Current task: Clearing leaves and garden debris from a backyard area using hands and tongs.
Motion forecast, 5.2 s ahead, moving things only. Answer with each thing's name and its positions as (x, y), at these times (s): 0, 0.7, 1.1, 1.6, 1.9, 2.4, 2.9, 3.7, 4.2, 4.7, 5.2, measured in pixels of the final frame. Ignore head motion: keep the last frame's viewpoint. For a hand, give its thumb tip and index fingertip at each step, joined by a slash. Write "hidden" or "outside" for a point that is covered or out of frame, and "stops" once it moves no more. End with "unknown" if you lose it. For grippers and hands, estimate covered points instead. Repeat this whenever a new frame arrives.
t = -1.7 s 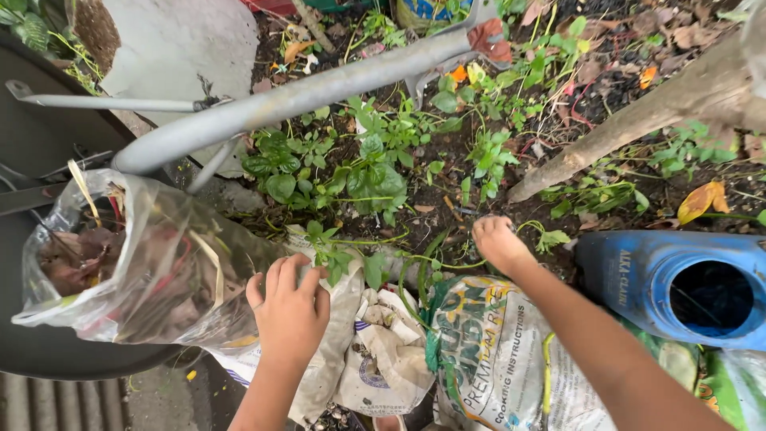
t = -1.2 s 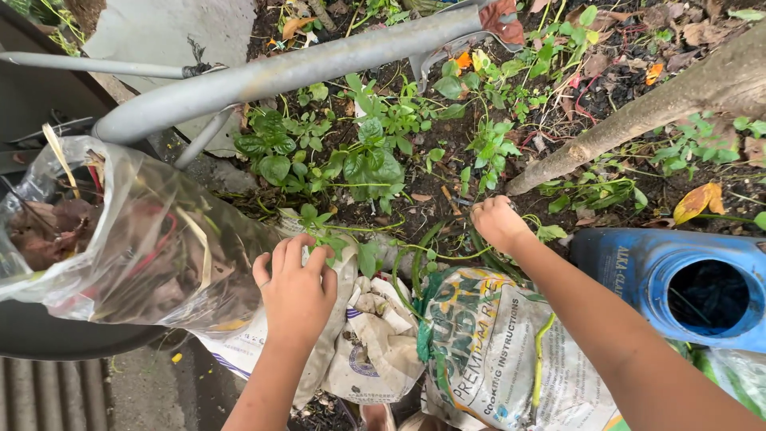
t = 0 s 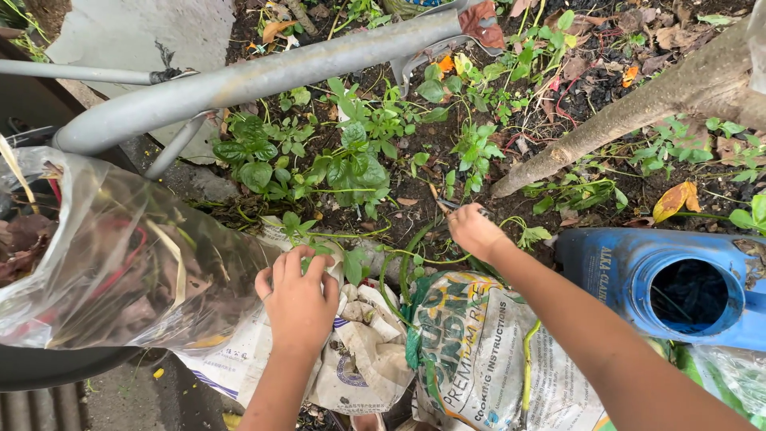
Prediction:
metal tongs: (448, 207) (461, 240) (470, 239) (447, 245) (447, 240) (445, 237) (445, 238) (460, 242) (480, 256) (440, 244) (27, 192)
small dark clump of debris: hidden hidden hidden hidden hidden hidden hidden hidden (442, 231) (354, 200) outside
left hand: (327, 278)/(329, 265) (330, 267)/(333, 255) (331, 267)/(334, 254) (319, 279)/(322, 267) (319, 277)/(322, 266) (324, 273)/(326, 264) (320, 276)/(320, 266) (326, 276)/(327, 265) (299, 259)/(301, 247) (168, 285)/(160, 259) outside
right hand: (464, 232)/(464, 220) (497, 249)/(491, 238) (501, 253)/(517, 262) (466, 259)/(479, 274) (464, 254)/(477, 268) (468, 256)/(480, 266) (466, 255)/(479, 262) (477, 257)/(490, 263) (515, 274)/(529, 276) (511, 289)/(530, 279) (210, 275)/(284, 244)

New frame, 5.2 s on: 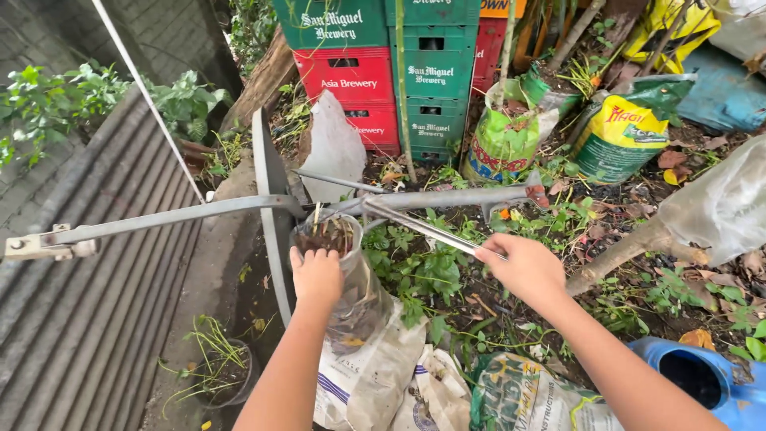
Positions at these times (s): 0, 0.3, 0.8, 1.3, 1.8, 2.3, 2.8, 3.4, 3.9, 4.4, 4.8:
metal tongs: (425, 229) (379, 238) (368, 237) (482, 269) (521, 317) (504, 304) (496, 299) (491, 300) (502, 296) (502, 256) (402, 219)
small dark leaf scrap: hidden hidden hidden hidden hidden hidden hidden hidden (479, 290) (448, 235) (340, 206)
left hand: (335, 272)/(331, 260) (326, 284)/(333, 276) (305, 284)/(314, 276) (348, 271)/(353, 255) (412, 278)/(416, 270) (419, 282)/(422, 274) (418, 285)/(421, 278) (421, 286)/(422, 280) (421, 279)/(424, 271) (398, 247)/(400, 238) (338, 270)/(331, 259)
right hand: (478, 254)/(488, 255) (412, 238)/(430, 238) (399, 237)/(410, 217) (532, 269)/(551, 255) (543, 333)/(548, 330) (516, 316)/(515, 311) (518, 306)/(522, 303) (514, 300)/(512, 299) (524, 303)/(526, 302) (537, 270)/(545, 270) (447, 229)/(455, 228)

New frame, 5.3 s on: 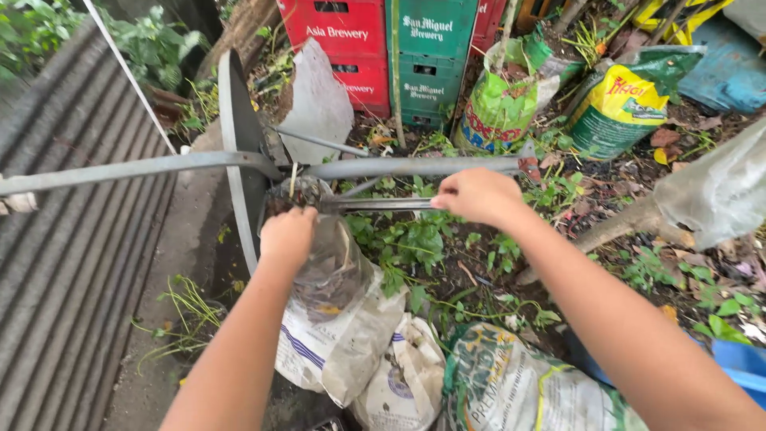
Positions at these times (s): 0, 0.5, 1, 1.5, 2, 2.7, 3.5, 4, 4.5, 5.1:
metal tongs: (383, 205) (511, 274) (516, 300) (498, 279) (496, 259) (488, 254) (525, 238) (479, 195) (372, 215) (381, 200)
clear plastic bag of dead leaves: (317, 251) (323, 252) (315, 233) (315, 233) (315, 233) (315, 233) (315, 233) (315, 233) (323, 249) (326, 248)
brown dead leaf: hidden hidden hidden hidden hidden hidden (491, 218) (415, 161) (322, 224) hidden
left hand: (312, 223)/(309, 222) (329, 206)/(326, 201) (411, 210)/(416, 200) (421, 237)/(426, 227) (423, 240)/(426, 232) (424, 245)/(427, 237) (428, 216)/(433, 207) (382, 198)/(381, 186) (298, 234)/(301, 227) (291, 227)/(299, 223)
right hand: (432, 204)/(443, 204) (547, 277)/(551, 306) (543, 311)/(558, 337) (511, 291)/(520, 295) (507, 269)/(514, 271) (505, 262)/(507, 259) (548, 259)/(557, 264) (519, 224)/(522, 224) (400, 221)/(412, 220) (433, 191)/(446, 184)

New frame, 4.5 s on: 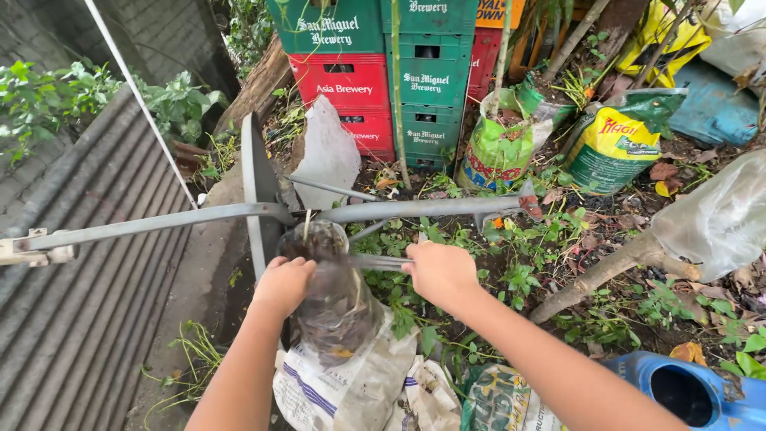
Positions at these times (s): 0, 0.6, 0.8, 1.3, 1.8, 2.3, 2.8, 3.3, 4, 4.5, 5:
metal tongs: (377, 262) (385, 249) (431, 242) (541, 300) (558, 366) (555, 291) (542, 288) (536, 284) hidden hidden hidden
left hand: (306, 281)/(308, 273) (299, 275)/(306, 270) (305, 272)/(310, 262) (384, 265)/(391, 258) (448, 285)/(456, 277) (481, 275)/(487, 269) (474, 289)/(480, 282) (487, 272)/(491, 267) stops
right hand: (404, 268)/(416, 266) (435, 239)/(447, 232) (491, 228)/(505, 231) (579, 303)/(608, 337) (586, 392)/(597, 417) (557, 314)/(562, 321) (539, 305)/(545, 301) (537, 303)/(540, 301) (534, 296)/(544, 294) (550, 273)/(554, 274) (559, 264)/(562, 266)

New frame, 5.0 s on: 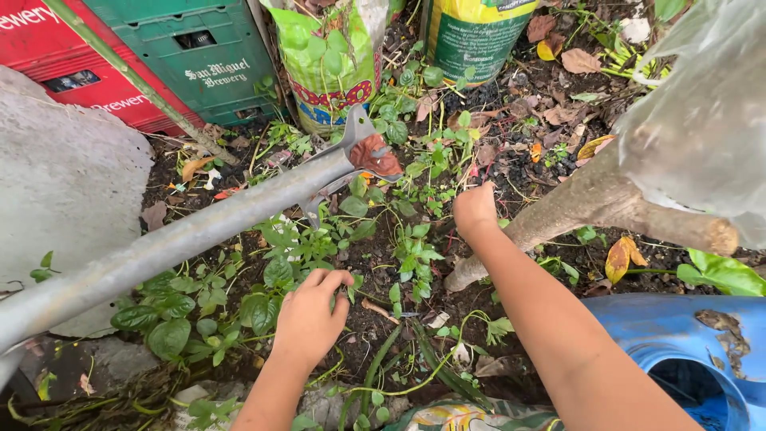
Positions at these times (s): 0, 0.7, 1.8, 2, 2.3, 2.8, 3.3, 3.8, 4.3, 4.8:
metal tongs: hidden hidden hidden hidden hidden hidden hidden outside outside (408, 287)
left hand: (342, 299)/(348, 284) (343, 284)/(350, 264) outside outside outside outside outside outside outside (188, 418)/(199, 386)

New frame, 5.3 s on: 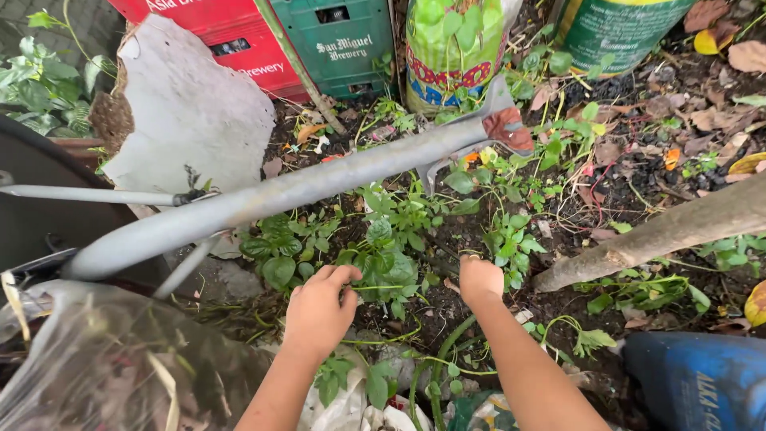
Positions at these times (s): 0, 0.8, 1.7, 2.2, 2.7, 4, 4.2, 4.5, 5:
metal tongs: hidden hidden (544, 308) (542, 278) (546, 282) (607, 389) (530, 425) outside outside
clear plastic bag of dead leaves: (126, 365) (126, 365) (126, 365) (126, 365) (126, 365) (126, 365) (126, 365) (126, 365) (107, 371)
grey-brown withered leaf: hidden hidden hidden hidden hidden (556, 333) (441, 351) outside outside
left hand: (350, 294)/(355, 279) (355, 296)/(361, 282) (444, 303)/(450, 287) (459, 303)/(464, 290) (463, 301)/(471, 289) (402, 357)/(412, 334) (320, 388)/(333, 361) (149, 428)/(160, 406) outside
right hand: (473, 279)/(469, 268) (488, 297)/(508, 289) (551, 339)/(573, 344) (562, 313)/(563, 305) (558, 314)/(572, 307) outside outside outside outside

